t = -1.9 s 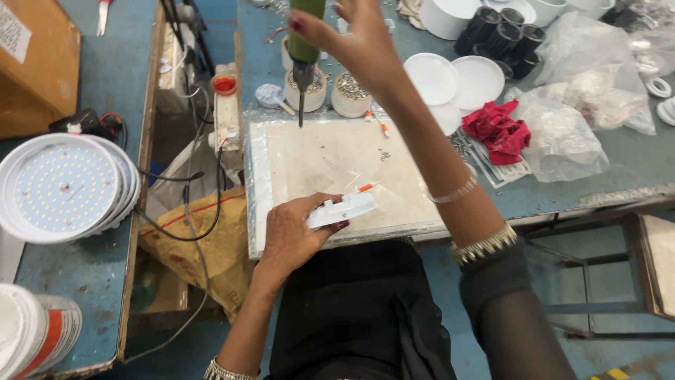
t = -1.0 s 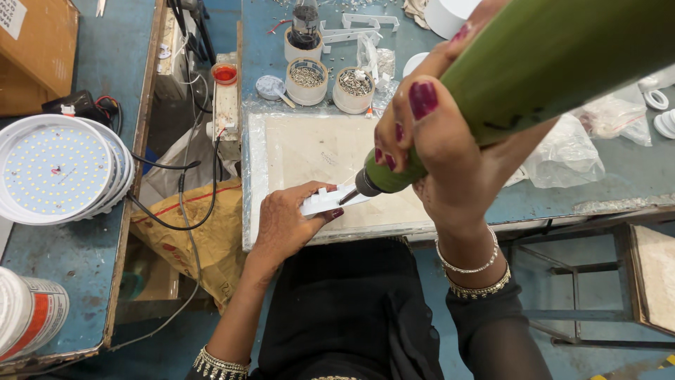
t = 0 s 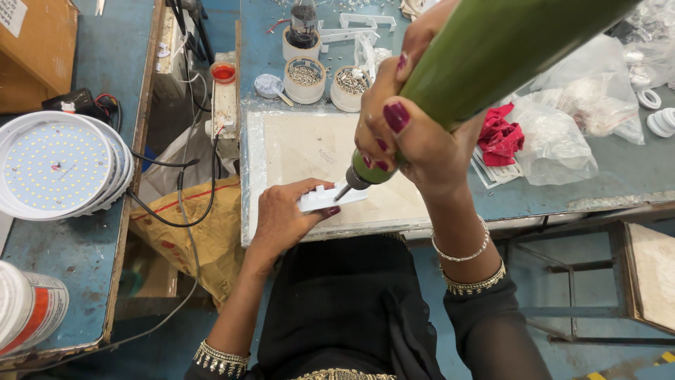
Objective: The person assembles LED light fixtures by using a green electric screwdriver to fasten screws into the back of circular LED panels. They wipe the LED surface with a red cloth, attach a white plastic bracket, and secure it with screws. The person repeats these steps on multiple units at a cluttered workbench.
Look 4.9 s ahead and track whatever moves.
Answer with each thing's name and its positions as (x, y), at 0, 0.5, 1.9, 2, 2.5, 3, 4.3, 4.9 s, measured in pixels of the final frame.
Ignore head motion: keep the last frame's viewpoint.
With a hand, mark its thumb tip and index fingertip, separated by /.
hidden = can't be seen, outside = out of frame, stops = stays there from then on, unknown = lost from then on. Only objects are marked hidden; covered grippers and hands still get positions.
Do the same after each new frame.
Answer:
green electric screwdriver: (464, 74) (349, 40) outside stops
round white LED panel: (332, 197) (330, 217) (409, 30) (412, 31) (412, 16) stops
round white LED panel: (53, 166) (53, 166) (53, 166) (53, 166) (53, 166) (99, 126) (337, 195) (338, 190)
left hand: (339, 211)/(331, 187) (329, 232)/(323, 204) (322, 158)/(341, 160) (329, 158)/(345, 159) (343, 145)/(354, 142) (164, 124)/(141, 121) (294, 201)/(305, 194) (375, 228)/(381, 228)
right hand: (386, 102)/(412, 59) outside (432, 23)/(428, 34) (430, 17)/(428, 27) (427, 49)/(420, 49) (387, 148)/(382, 146) (372, 181)/(368, 166) (313, 170)/(304, 166)

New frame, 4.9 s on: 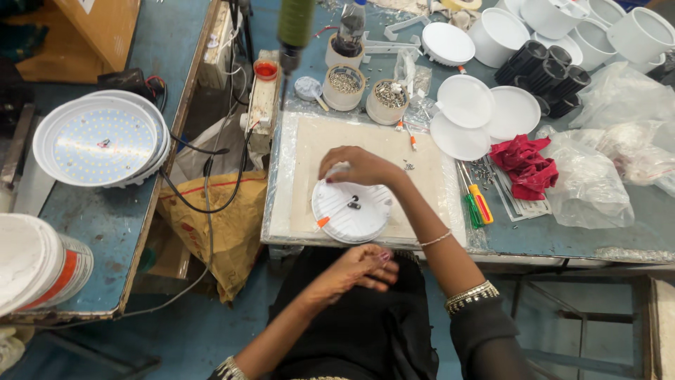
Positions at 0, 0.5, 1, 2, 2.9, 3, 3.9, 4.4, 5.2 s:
green electric screwdriver: (296, 16) (296, 16) (354, 5) (449, 109) (434, 116) (427, 119) (430, 120) (429, 129) (408, 94)
left hand: (383, 252)/(389, 252) (311, 197)/(312, 180) (314, 207)/(318, 190) (339, 199)/(340, 187) (340, 198)/(337, 182) (340, 198)/(337, 182) (340, 199)/(338, 182) (340, 199)/(337, 185) (354, 217)/(347, 209)
right hand: (329, 183)/(322, 178) (282, 28)/outside outside (450, 136)/(414, 125) (433, 139)/(398, 129) (424, 142)/(396, 129) (427, 142)/(398, 122) (433, 154)/(392, 138) (449, 61)/(399, 70)

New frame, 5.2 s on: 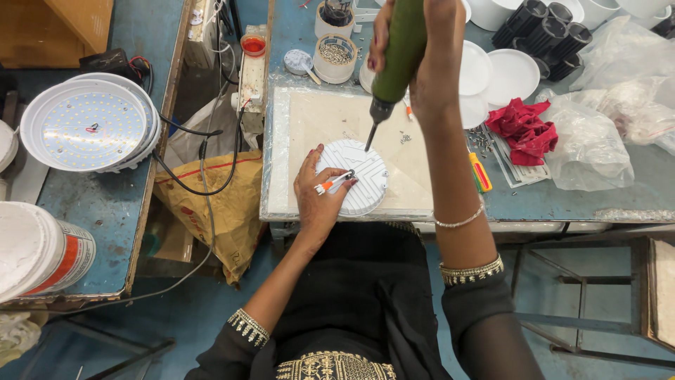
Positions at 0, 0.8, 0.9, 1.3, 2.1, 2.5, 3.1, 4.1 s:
green electric screwdriver: (403, 47) hidden hidden hidden (371, 23) stops
small black cable clamp: hidden (349, 182) (350, 182) (350, 184) (329, 161) (333, 160) hidden (359, 178)
left hand: (354, 185)/(347, 178) (348, 186)/(339, 178) (348, 186)/(339, 179) (348, 186)/(340, 181) (328, 165)/(323, 162) (330, 164)/(324, 161) (342, 170)/(342, 162) (347, 178)/(353, 172)
right hand: outside/(391, 17) (359, 188)/(357, 178) (360, 187)/(357, 179) (357, 189)/(356, 185) (355, 167)/(356, 162) (355, 169)/(353, 163) (351, 197)/(341, 180) (364, 165)/(363, 162)

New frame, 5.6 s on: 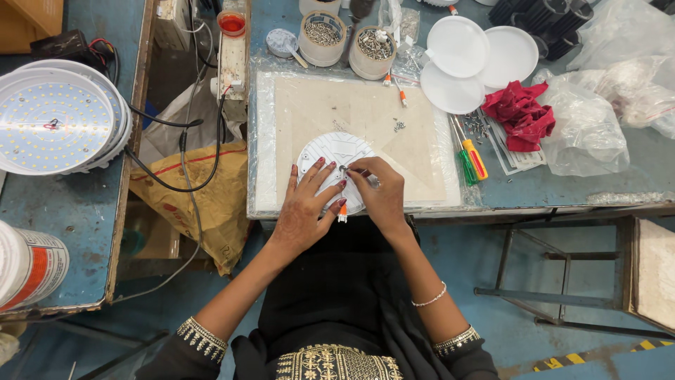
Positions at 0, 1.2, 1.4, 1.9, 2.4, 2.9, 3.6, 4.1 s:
green electric screwdriver: (361, 6) (361, 6) (361, 6) (361, 6) outside (451, 29) (440, 80) (436, 73)
left hand: (340, 204)/(342, 186) (333, 182)/(335, 174) (332, 182)/(329, 176) (333, 182)/(334, 174) (337, 181)/(336, 174) (335, 181)/(336, 173) (338, 181)/(340, 173) (339, 180)/(342, 171)
right hand: (350, 172)/(354, 166) (354, 179)/(346, 176) (354, 183)/(346, 178) (348, 189)/(342, 180) outside (501, 32)/(403, 15) (447, 109)/(403, 79) (442, 102)/(400, 81)

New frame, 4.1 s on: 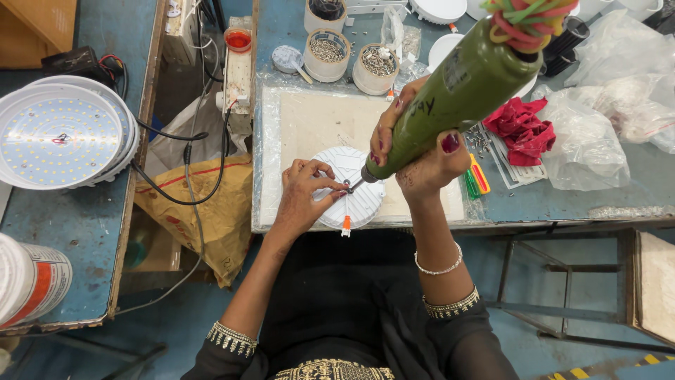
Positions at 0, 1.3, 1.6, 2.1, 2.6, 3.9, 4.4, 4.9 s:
green electric screwdriver: (443, 100) (447, 114) (454, 128) (422, 113) (423, 117) (443, 121) (462, 99) (441, 98)
left hand: (343, 198)/(346, 189) (343, 202)/(345, 190) (340, 200)/(344, 188) (316, 180)/(324, 152) (317, 178)/(323, 153) (315, 183)/(323, 155) (320, 178)/(331, 156) (317, 178)/(330, 156)
right hand: (449, 130)/(407, 106) (460, 138)/(411, 110) (464, 156)/(417, 122) (428, 145)/(382, 117) (440, 149)/(389, 122) (453, 149)/(408, 123) (499, 130)/(428, 115) (463, 130)/(409, 105)

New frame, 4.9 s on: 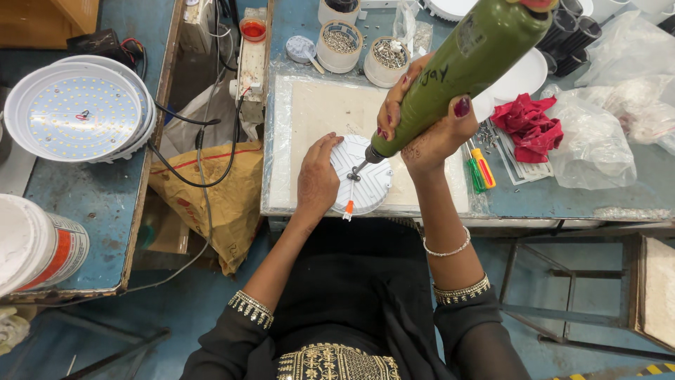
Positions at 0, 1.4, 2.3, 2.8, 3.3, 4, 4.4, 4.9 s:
green electric screwdriver: (448, 76) (439, 57) outside outside outside outside outside hidden
round white LED panel: (353, 175) (355, 176) (355, 171) (363, 159) (389, 157) (383, 157) (370, 158) (373, 159)
left hand: (325, 161)/(338, 139) (325, 161)/(334, 139) (346, 203)/(353, 173) (329, 131)/(342, 139) (355, 129)/(367, 136) (346, 129)/(356, 128) (331, 137)/(320, 117) (401, 52)/(401, 30)
right hand: (469, 99)/(418, 79) (401, 103)/(403, 82) (468, 117)/(459, 116) (407, 150)/(398, 157) (426, 145)/(418, 157) (422, 146)/(415, 160) (413, 148)/(405, 158) (411, 147)/(407, 160)

